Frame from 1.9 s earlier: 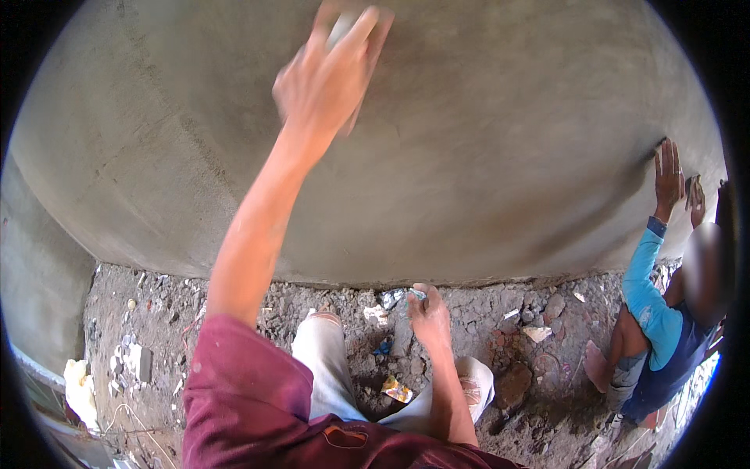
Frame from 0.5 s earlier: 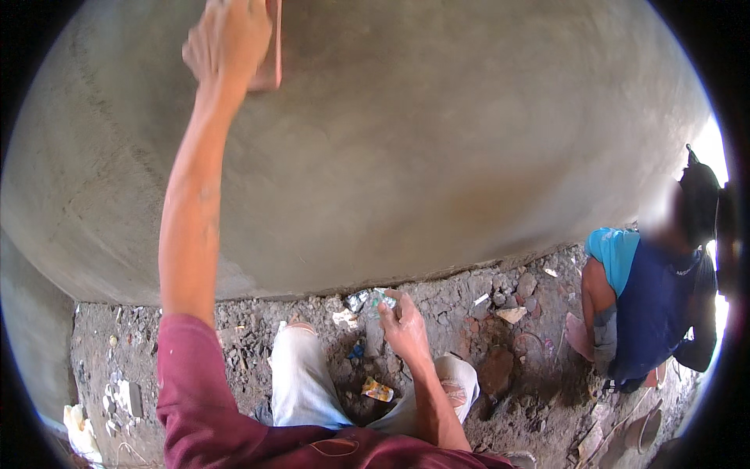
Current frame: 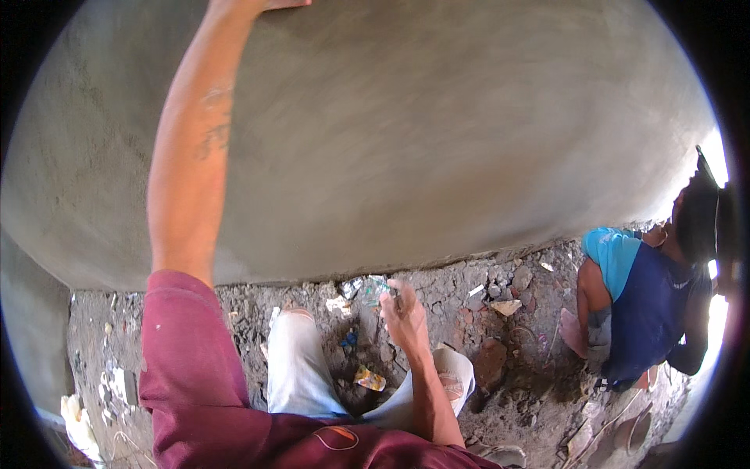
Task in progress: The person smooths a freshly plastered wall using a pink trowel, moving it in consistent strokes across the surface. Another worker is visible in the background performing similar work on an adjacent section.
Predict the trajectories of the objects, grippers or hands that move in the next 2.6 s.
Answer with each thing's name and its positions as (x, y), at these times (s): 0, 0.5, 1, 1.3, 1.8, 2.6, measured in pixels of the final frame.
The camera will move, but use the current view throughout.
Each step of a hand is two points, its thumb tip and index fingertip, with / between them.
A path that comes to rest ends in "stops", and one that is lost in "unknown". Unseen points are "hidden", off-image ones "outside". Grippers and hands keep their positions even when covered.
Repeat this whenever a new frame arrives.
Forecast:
pink plastering trowel: (287, 4) (361, 49) (286, 58) (335, 54) (377, 84) (386, 313)
left hand: outside (354, 16)/(349, 0) (309, 25)/outside (329, 27)/outside (379, 95)/(403, 67) (334, 242)/(343, 196)
right hand: (389, 295)/(397, 284) (405, 287)/(413, 276) (401, 289)/(408, 278) (405, 290)/(412, 280) (399, 293)/(408, 284) (390, 328)/(367, 309)

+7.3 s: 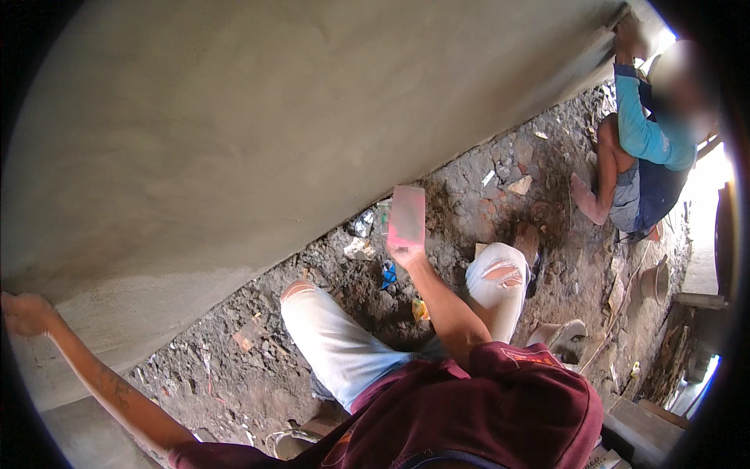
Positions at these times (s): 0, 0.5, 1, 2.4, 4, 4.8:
pink plastering trowel: (407, 217) (581, 66) hidden hidden (412, 206) (437, 193)
right hand: (412, 220)/(402, 218) (594, 63)/(570, 40) unknown

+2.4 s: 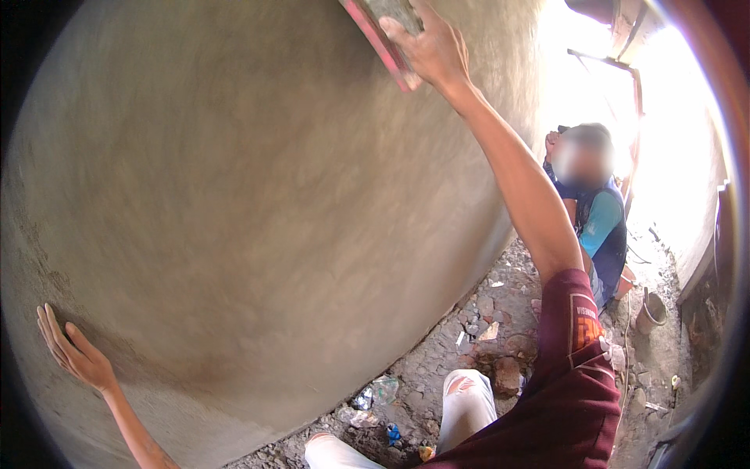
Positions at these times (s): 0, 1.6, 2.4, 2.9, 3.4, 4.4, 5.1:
pink plastering trowel: (384, 35) (403, 377) (417, 358) (411, 63) (400, 53) (416, 65) (418, 37)
right hand: (391, 14)/outside (413, 372)/(410, 375) (424, 358)/(418, 349) (418, 61)/(450, 39) (404, 47)/(431, 22) (417, 54)/(445, 33) (413, 13)/outside

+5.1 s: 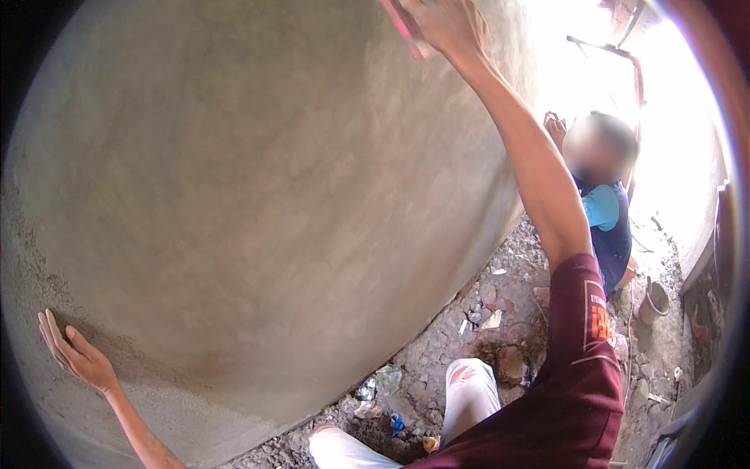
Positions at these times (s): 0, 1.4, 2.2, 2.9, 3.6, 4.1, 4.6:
pink plastering trowel: (408, 21) (396, 6) (389, 10) (393, 2) (325, 14) outside outside
right hand: outside outside (383, 3)/outside outside (338, 4)/outside outside outside

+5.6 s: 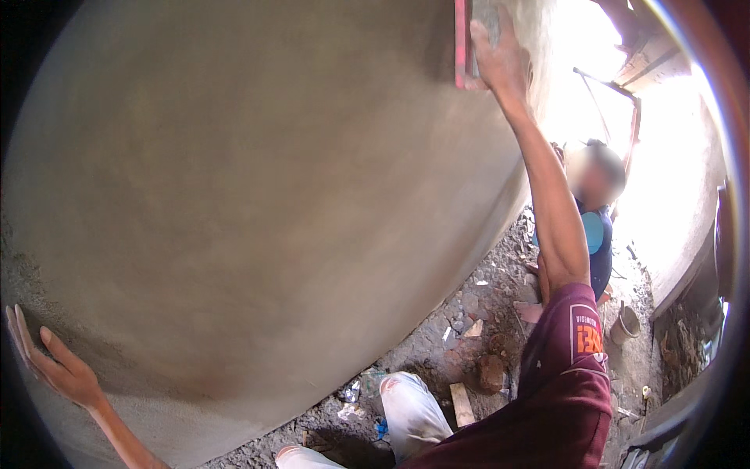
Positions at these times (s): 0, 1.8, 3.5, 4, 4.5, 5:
pink plastering trowel: (471, 38) (446, 321) (444, 338) (495, 328) (476, 308) (454, 287)
right hand: (458, 16)/outside (466, 315)/(454, 306) (467, 320)/(453, 323) (500, 310)/(496, 311) unknown

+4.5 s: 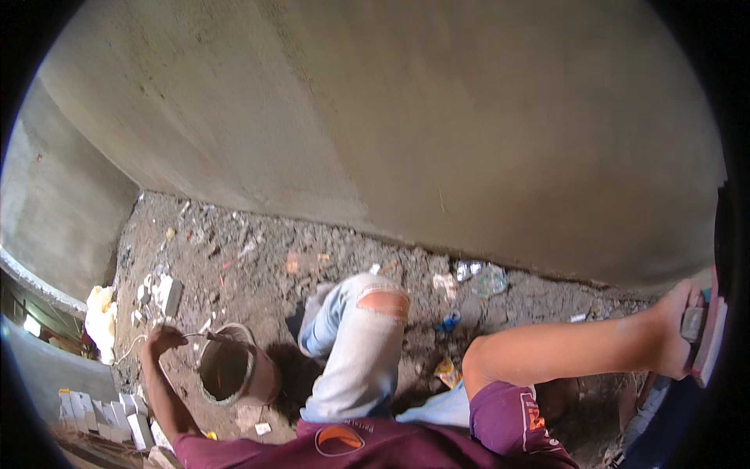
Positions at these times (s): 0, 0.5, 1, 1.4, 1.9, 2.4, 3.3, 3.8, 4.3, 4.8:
pink plastering trowel: (645, 277) (645, 225) (536, 258) (436, 264) (401, 110) (477, 135) (508, 145) (491, 149) (551, 145) (618, 171)
cement-stained bucket with wire handle: (238, 368) (184, 293) (201, 267) hidden hidden hidden hidden hidden hidden hidden
left hand: (181, 344)/(177, 344) (142, 259)/(141, 265) (198, 249)/(193, 250) (288, 200)/(301, 199) (239, 116)/(242, 100) (238, 99)/(223, 76) (241, 97)/(228, 75) (248, 102)/(233, 80) stops

